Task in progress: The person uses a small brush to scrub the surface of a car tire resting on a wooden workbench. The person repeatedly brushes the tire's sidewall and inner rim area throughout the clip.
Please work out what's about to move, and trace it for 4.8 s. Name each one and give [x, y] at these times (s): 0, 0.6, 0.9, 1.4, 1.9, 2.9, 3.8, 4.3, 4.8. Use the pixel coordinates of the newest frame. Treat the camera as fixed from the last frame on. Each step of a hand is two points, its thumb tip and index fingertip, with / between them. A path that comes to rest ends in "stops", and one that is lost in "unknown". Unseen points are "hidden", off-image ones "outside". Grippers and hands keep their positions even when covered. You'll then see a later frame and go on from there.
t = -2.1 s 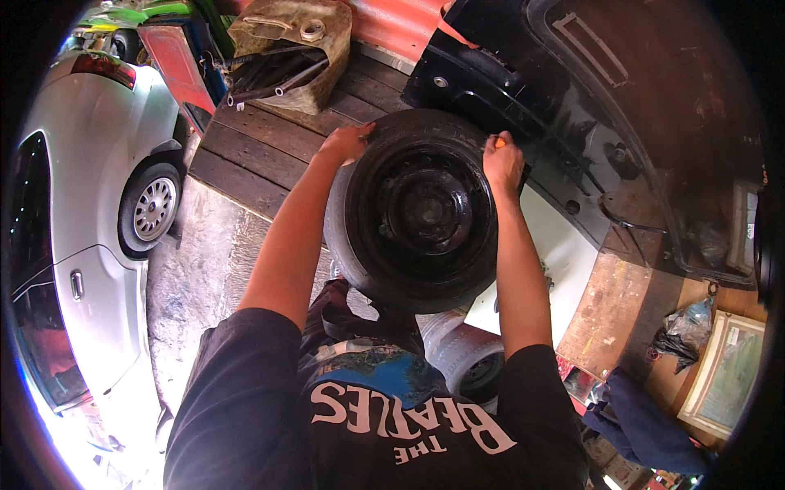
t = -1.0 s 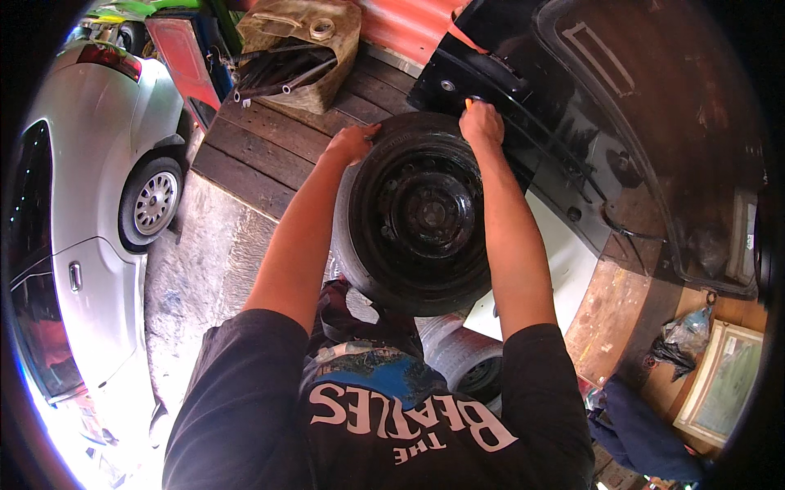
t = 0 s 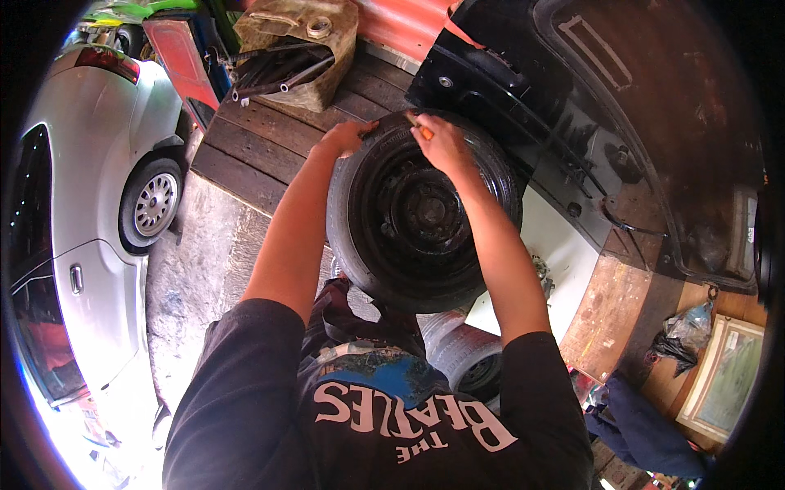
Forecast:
small paintbrush with orange handle: [418, 125] [384, 147] [371, 160] [345, 221] [399, 129] [359, 199] [373, 256] [380, 285] [385, 291]
left hand: [353, 140]/[379, 123] [351, 134]/[377, 125] [361, 131]/[378, 127] [371, 130]/[377, 127] [367, 127]/[379, 127] stops
right hand: [415, 129]/[418, 117] [386, 154]/[380, 139] [377, 167]/[374, 160] [340, 224]/[346, 223] [400, 121]/[401, 131] [360, 193]/[360, 203] [367, 254]/[375, 252] [376, 286]/[384, 281] [386, 290]/[387, 289]

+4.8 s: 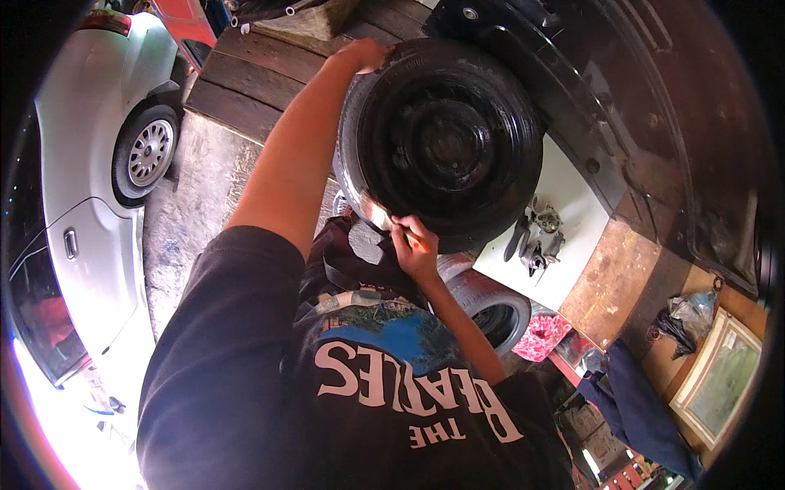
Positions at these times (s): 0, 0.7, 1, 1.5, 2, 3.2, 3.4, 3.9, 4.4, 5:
small paintbrush with orange handle: [394, 227] [462, 249] [458, 234] [539, 183] [544, 192] [550, 112] [535, 84] [555, 110] [523, 80] [550, 119]
left hand: [375, 58]/[399, 51] [369, 59]/[386, 46] [369, 59]/[380, 44] [370, 64]/[377, 47] [370, 67]/[377, 49] [364, 71]/[365, 54] [383, 71]/[380, 49] [397, 66]/[401, 40] [406, 66]/[406, 40] [409, 65]/[394, 50]
right hand: [395, 226]/[396, 225] [456, 246]/[462, 243] [457, 231]/[458, 230] [538, 181]/[543, 181] [542, 194]/[545, 186] [563, 110]/[558, 116] [542, 77]/[539, 86] [555, 99]/[550, 108] [530, 73]/[528, 79] [542, 115]/[551, 114]

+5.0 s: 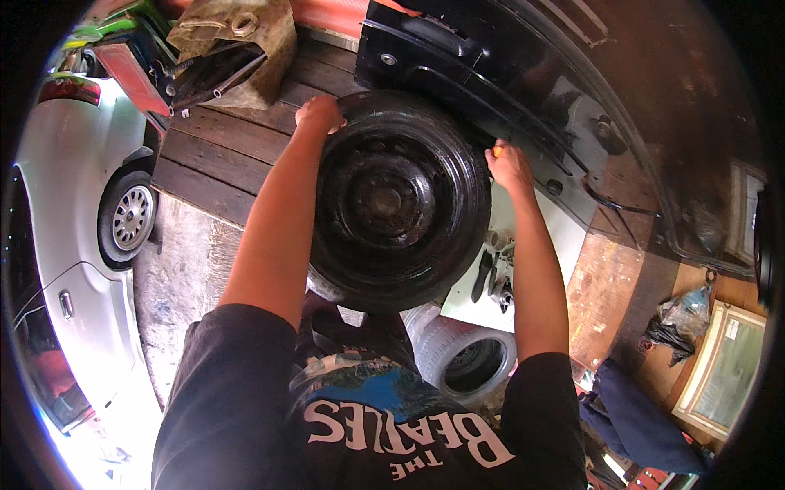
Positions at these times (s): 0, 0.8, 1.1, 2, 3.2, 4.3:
small paintbrush with orange handle: [497, 151] [395, 76] [428, 92] [403, 101] [436, 132] [487, 145]
right hand: [487, 148]/[498, 144] [387, 68]/[394, 71] [422, 85]/[431, 88] [406, 94]/[406, 100] [441, 131]/[443, 130] [496, 139]/[489, 145]

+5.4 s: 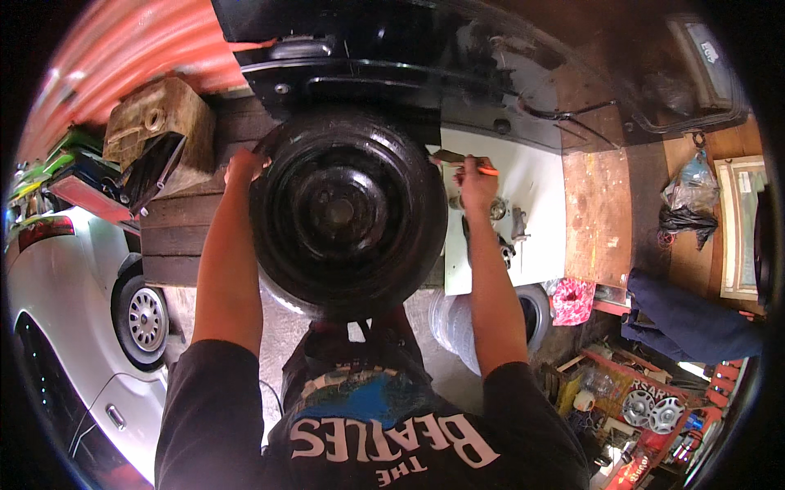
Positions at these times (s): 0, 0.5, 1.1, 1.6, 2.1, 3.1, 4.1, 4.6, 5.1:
small paintbrush with orange handle: [464, 163] [474, 238] [455, 233] [430, 293] [458, 231] [358, 323] [376, 307] [331, 322] [338, 311]
left hand: [266, 162]/[248, 160] [269, 162]/[252, 158] [266, 162]/[249, 159] [268, 158]/[253, 155] [269, 158]/[253, 153] [269, 158]/[253, 153] [252, 204]/[248, 174] [258, 226]/[254, 197] [274, 200]/[279, 168]
right hand: [467, 159]/[465, 167] [477, 231]/[476, 240] [451, 242]/[453, 224] [433, 299]/[429, 287] [458, 240]/[460, 227] [362, 330]/[361, 319] [370, 322]/[371, 301] [326, 327]/[329, 318] [332, 313]/[336, 309]

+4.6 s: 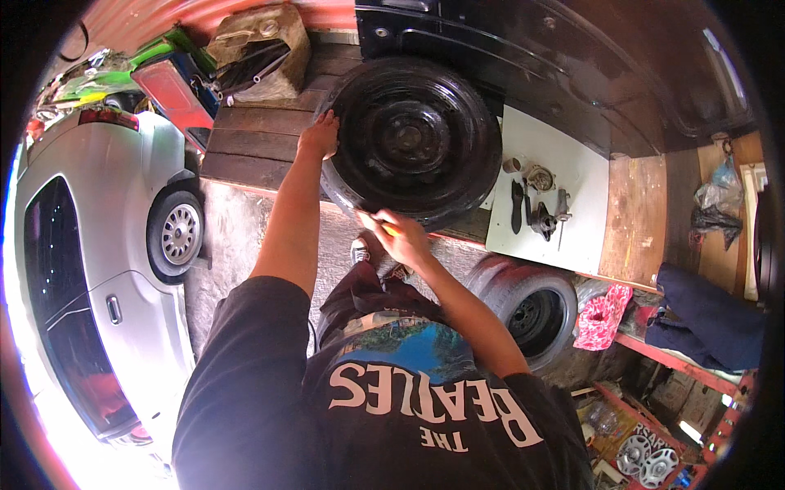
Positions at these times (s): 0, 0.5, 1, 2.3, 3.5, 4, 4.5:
small paintbrush with orange handle: [380, 224] [392, 211] [356, 189] [326, 130] [382, 206] [373, 140] [451, 206]
left hand: [334, 140]/[337, 117] [355, 122]/[366, 98] [340, 117]/[364, 99] [354, 104]/[364, 101] [351, 106]/[370, 97] [350, 108]/[370, 102] [346, 108]/[366, 102]
right hand: [374, 227]/[379, 221] [386, 212]/[390, 209] [345, 189]/[353, 188] [321, 134]/[325, 128] [371, 201]/[380, 200] [380, 134]/[382, 141] [453, 199]/[458, 204]

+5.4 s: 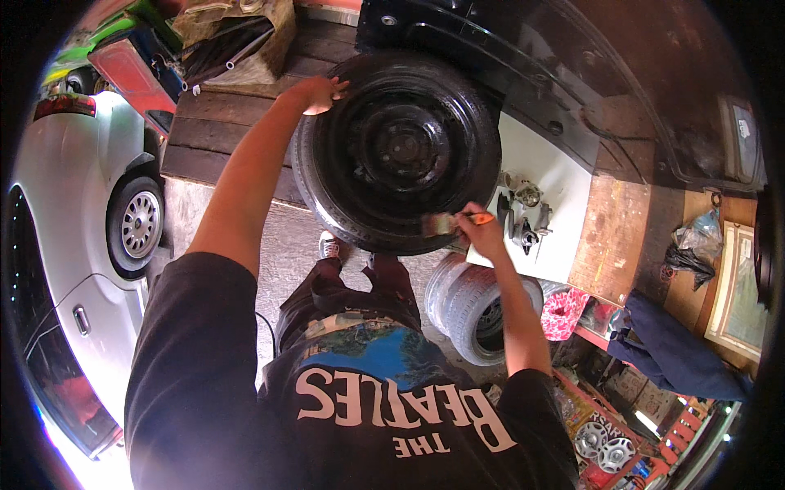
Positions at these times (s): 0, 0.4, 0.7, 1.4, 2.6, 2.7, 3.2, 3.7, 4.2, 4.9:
small paintbrush with orange handle: [455, 222] [506, 135] [472, 214] [473, 87] [481, 166] [485, 168] [458, 133] [447, 107] [393, 108] [386, 109]
left hand: [323, 101]/[348, 95] [315, 103]/[339, 98] [316, 103]/[341, 99] [312, 105]/[336, 100] [346, 85]/[328, 66] [347, 87]/[328, 66] [342, 96]/[338, 66] unknown
right hand: [458, 215]/[460, 220] [500, 143]/[506, 138] [471, 214]/[469, 200] [468, 88]/[475, 86] [475, 162]/[478, 152] [480, 162]/[484, 156] [453, 134]/[459, 133] [450, 97]/[451, 104] [402, 102]/[401, 106] [391, 101]/[393, 105]

